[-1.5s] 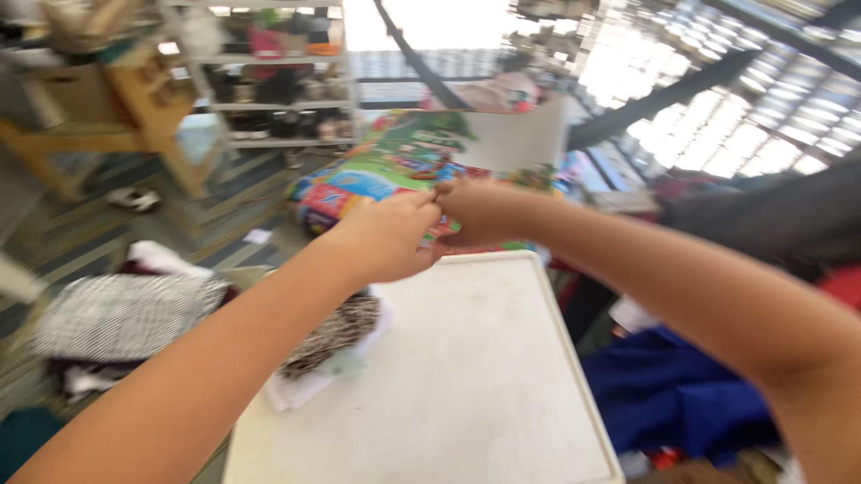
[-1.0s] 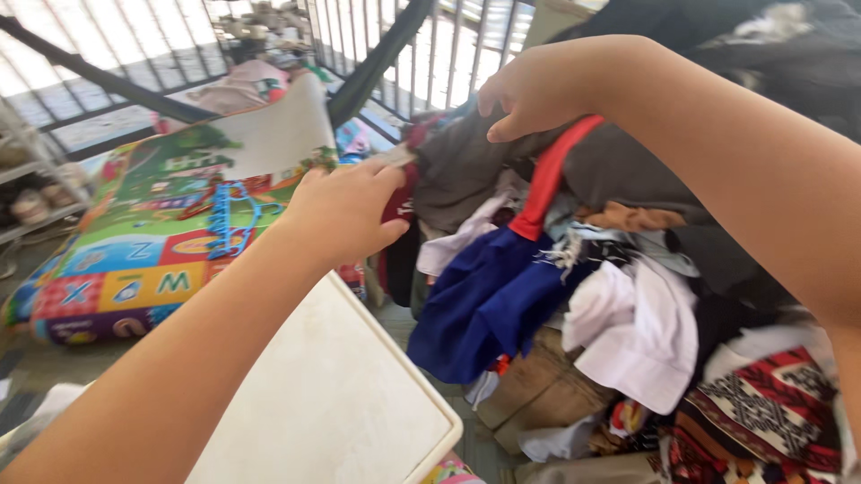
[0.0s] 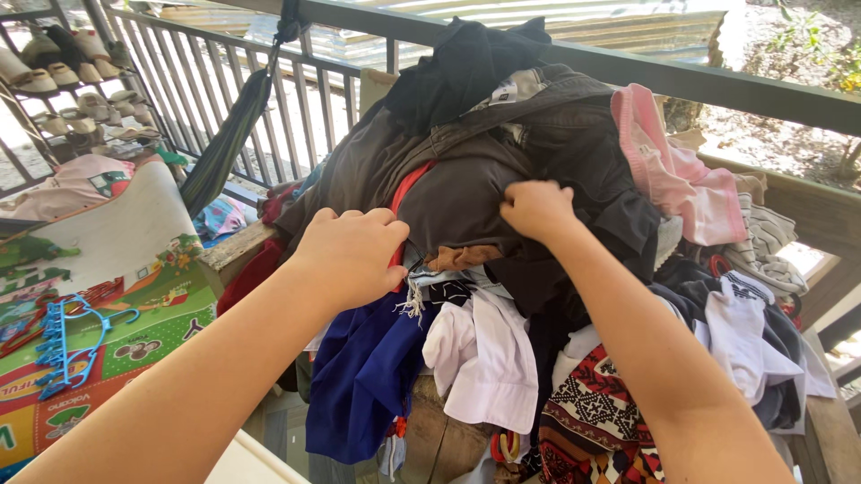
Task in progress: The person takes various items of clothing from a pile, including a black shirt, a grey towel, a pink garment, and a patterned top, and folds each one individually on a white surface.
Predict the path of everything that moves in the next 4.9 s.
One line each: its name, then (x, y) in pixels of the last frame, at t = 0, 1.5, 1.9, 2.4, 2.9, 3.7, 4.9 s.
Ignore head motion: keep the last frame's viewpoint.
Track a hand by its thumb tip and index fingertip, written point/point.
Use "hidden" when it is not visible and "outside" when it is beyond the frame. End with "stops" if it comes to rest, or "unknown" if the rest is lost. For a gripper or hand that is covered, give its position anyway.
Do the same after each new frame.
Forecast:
black shorts: (592, 195) outside outside outside outside outside outside
left hand: (399, 278)/(394, 244) (36, 461)/(84, 400) outside outside outside outside outside
right hand: (503, 210)/(510, 205) (160, 324)/(125, 337) (43, 425)/outside (148, 403)/(149, 382) (203, 412)/(217, 391) outside/(208, 478) (160, 294)/(172, 268)

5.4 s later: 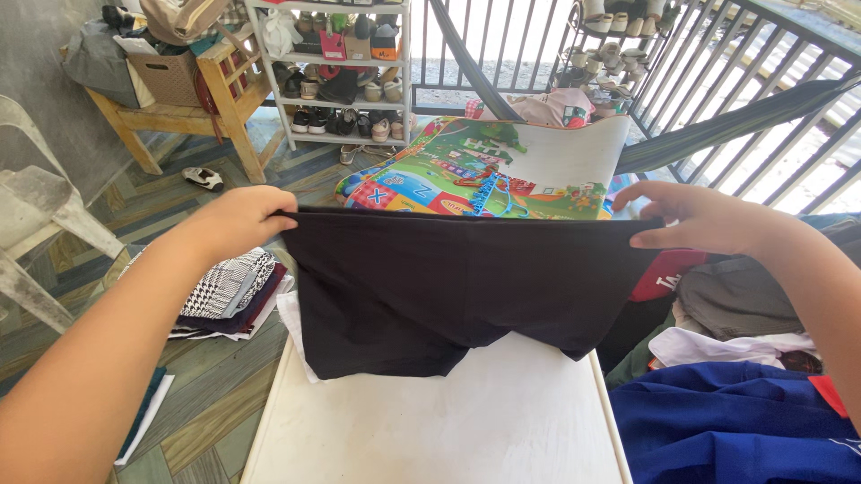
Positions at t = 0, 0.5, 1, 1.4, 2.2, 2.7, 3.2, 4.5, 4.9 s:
black shorts: (455, 285) (464, 268) (449, 258) (447, 314) (438, 255) (412, 290) (431, 306) (502, 281) (503, 330)
left hand: (295, 226)/(288, 217) (295, 194)/(267, 178) (259, 165)/(262, 147) (377, 139)/(390, 138) (447, 148)/(446, 139) (419, 193)/(417, 179) (397, 231)/(391, 211) (439, 319)/(443, 297) (442, 419)/(455, 399)
right hand: (636, 245)/(623, 215) (674, 194)/(673, 182) (702, 186)/(698, 181) (610, 150)/(602, 148) (487, 264)/(480, 232) (461, 280)/(448, 239) (515, 283)/(511, 265) (598, 330)/(582, 314) (593, 409)/(559, 385)

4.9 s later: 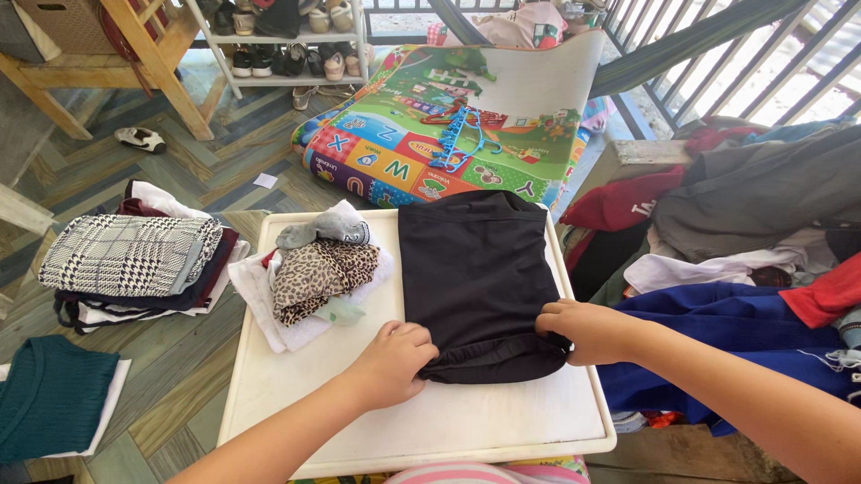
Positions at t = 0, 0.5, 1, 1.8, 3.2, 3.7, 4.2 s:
black shorts: (480, 285) (489, 278) (486, 258) (485, 243) (489, 279) (480, 252) (381, 187)
left hand: (420, 381)/(433, 361) (421, 272)/(427, 253) (426, 273)/(415, 252) (435, 238)/(438, 216) (482, 330)/(466, 276) (512, 288)/(483, 225) (412, 213)/(364, 140)
right hand: (574, 358)/(540, 337) (564, 251)/(545, 241) (529, 245)/(530, 250) (536, 224)/(530, 229) (520, 263)/(547, 241) (499, 208)/(492, 225) (425, 139)/(414, 147)

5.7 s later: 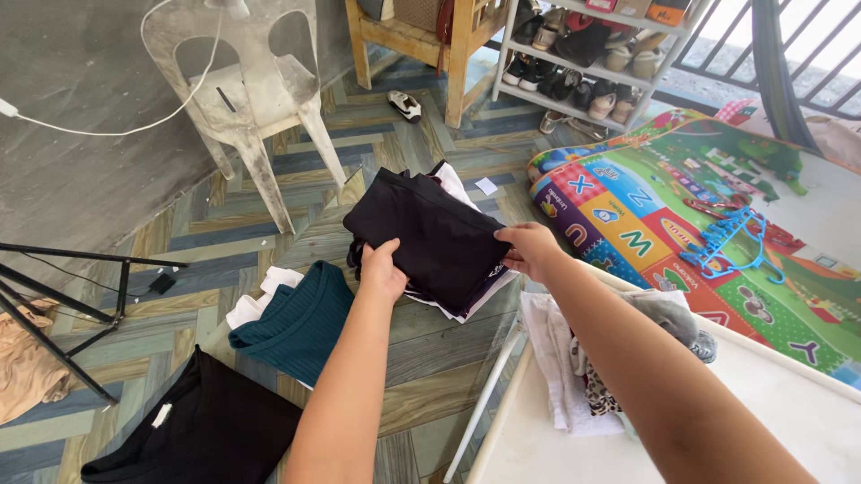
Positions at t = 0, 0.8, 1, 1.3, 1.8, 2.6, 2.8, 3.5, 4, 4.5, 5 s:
black shorts: (430, 238) (440, 274) stops
white sock with grey sole: hidden hidden hidden hidden hidden hidden hidden outside outside (639, 434) (652, 400)
left hand: (396, 239)/(383, 224) (518, 295)/(516, 229) (639, 336)/(672, 285) outside unknown
right hand: (496, 233)/(500, 229) (544, 283)/(542, 214) (681, 357)/(667, 285) outside unknown

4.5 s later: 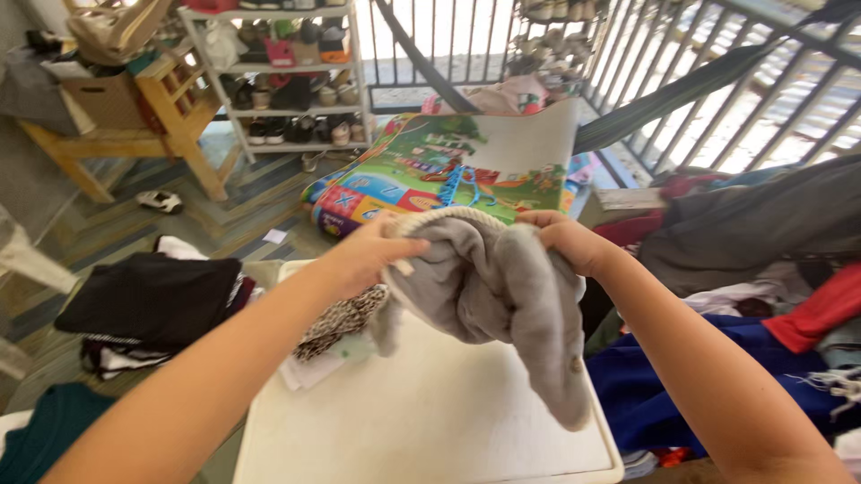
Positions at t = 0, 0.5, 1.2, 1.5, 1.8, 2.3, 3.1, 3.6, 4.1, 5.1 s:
grey hair towel with button: (504, 289) (516, 347) stops
white sock with grey sole: (386, 323) (412, 300) (429, 256) (416, 275) (437, 262) (439, 281) (437, 285) (452, 277) (447, 269) (413, 271)
left hand: (425, 244)/(418, 224) (398, 331)/(400, 323) (403, 247)/(411, 240) (392, 246)/(381, 241) (427, 241)/(423, 250) (427, 273)/(421, 259) (402, 269)/(388, 251) (449, 289)/(442, 276) (425, 266)/(437, 255) (412, 272)/(423, 254)
right hand: (531, 236)/(511, 221) (500, 320)/(498, 309) (474, 217)/(448, 205) (453, 247)/(446, 242) (440, 257)/(445, 259) (450, 239)/(447, 240) (442, 274)/(430, 268) (455, 261)/(446, 258) (453, 250)/(439, 243) (432, 263)/(441, 257)

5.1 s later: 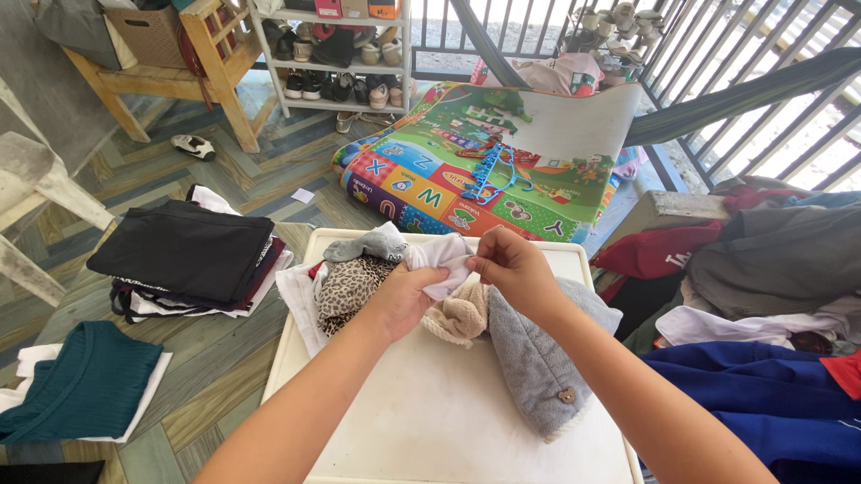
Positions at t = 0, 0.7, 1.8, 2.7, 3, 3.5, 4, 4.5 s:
white sock with grey sole: (441, 261) (451, 252) (442, 246) (359, 235) (360, 230) (408, 280) (361, 273) (348, 278)
left hand: (446, 269)/(459, 249) (447, 275)/(465, 248) (378, 207)/(389, 214) (285, 240)/(270, 237) (279, 225)/(275, 229) (326, 231)/(328, 211) (328, 264)/(324, 237) (420, 280)/(400, 243)
right hand: (469, 261)/(480, 255) (483, 253)/(480, 251) (492, 224)/(495, 223) (426, 195)/(426, 200) (430, 197)/(431, 202) (394, 236)/(393, 237) (431, 249)/(435, 228) (508, 348)/(487, 278)

